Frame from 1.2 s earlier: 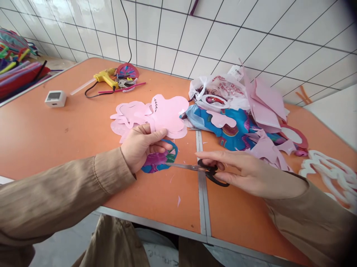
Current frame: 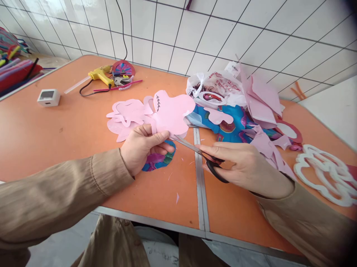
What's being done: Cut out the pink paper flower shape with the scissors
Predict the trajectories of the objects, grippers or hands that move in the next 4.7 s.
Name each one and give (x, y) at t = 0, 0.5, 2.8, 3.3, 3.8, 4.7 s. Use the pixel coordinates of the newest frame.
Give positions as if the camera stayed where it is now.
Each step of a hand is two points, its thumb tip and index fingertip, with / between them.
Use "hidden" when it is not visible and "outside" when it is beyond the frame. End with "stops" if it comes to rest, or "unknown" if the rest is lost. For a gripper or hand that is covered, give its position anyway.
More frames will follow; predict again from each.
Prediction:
pink paper flower shape with black leaf drawing: (171, 113) (174, 113) (177, 117) (178, 117) (181, 116) (184, 118)
left hand: (174, 132)/(169, 138) (179, 133)/(173, 143) (184, 140)/(174, 145) (185, 141)/(174, 146) (184, 139)/(175, 146) (182, 140)/(176, 145)
right hand: (207, 158)/(193, 149) (207, 159)/(191, 151) (203, 163)/(190, 151) (202, 163)/(190, 151) (201, 173)/(190, 161) (201, 176)/(188, 159)

